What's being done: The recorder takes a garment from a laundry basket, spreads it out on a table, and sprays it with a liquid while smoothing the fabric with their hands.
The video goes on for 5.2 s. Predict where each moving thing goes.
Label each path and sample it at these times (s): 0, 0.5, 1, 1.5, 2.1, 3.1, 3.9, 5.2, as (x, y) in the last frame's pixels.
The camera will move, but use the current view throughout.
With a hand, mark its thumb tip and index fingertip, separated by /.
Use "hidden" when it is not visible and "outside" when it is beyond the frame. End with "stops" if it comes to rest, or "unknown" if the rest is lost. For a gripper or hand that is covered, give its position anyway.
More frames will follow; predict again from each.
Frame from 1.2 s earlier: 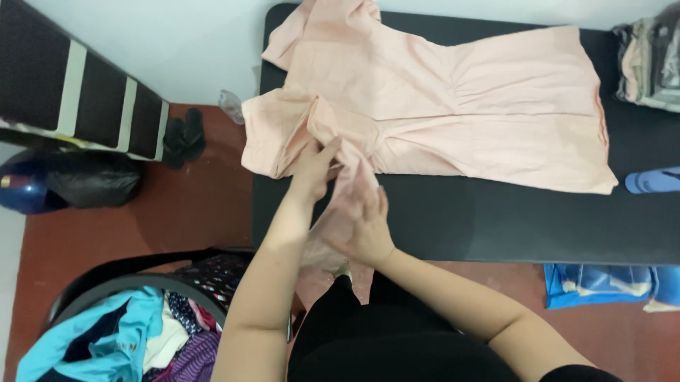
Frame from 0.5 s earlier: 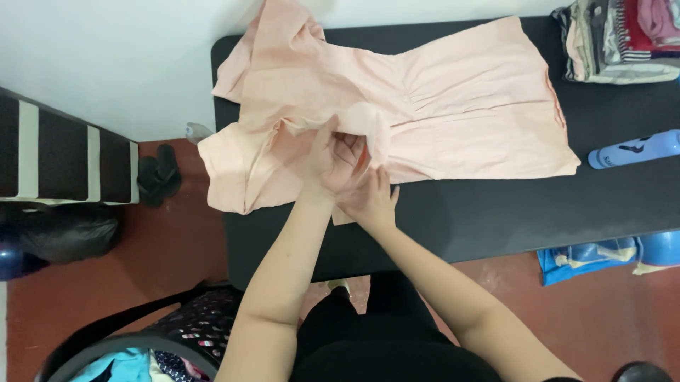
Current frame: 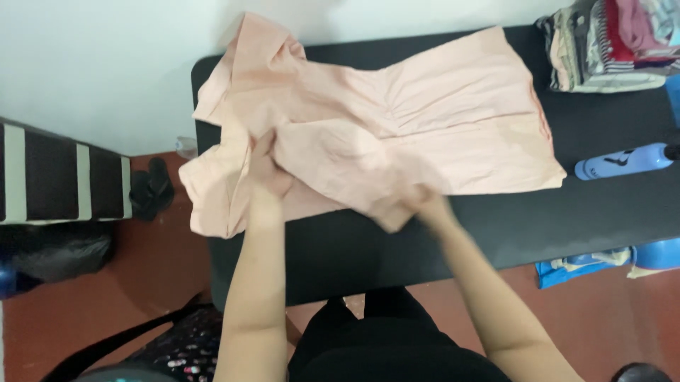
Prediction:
left hand: (271, 129)/(280, 123) (273, 171)/(302, 175) (269, 179)/(290, 165) (289, 178)/(292, 161) (284, 189)/(262, 193) (334, 178)/(323, 153) (268, 187)/(261, 189) (265, 183)/(260, 177)
right hand: (403, 201)/(416, 184) (488, 158)/(495, 151) (491, 157)/(496, 146) (500, 162)/(507, 151) (513, 156)/(522, 144) (463, 149)/(473, 126) (337, 117)/(341, 114) (493, 136)/(502, 114)

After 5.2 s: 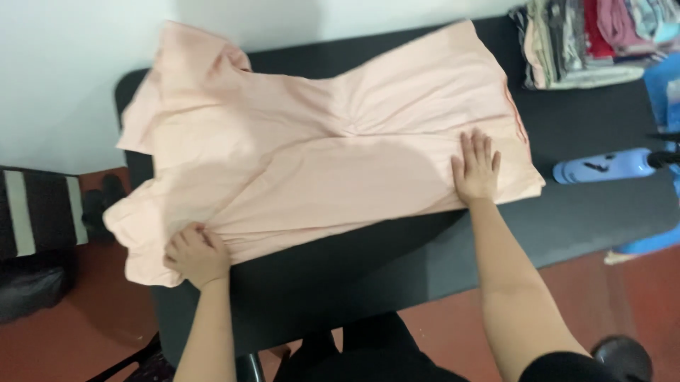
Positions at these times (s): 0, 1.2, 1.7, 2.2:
pale pink long-sleeved dress: (324, 149) (325, 166) (327, 160) (319, 162)
left hand: (208, 233)/(200, 228) (248, 178)/(239, 153) (210, 107)/(175, 93) (174, 107)/(170, 119)
right hand: (453, 159)/(461, 135) (361, 165)/(365, 139) (407, 108)/(408, 97) (425, 59)/(424, 54)

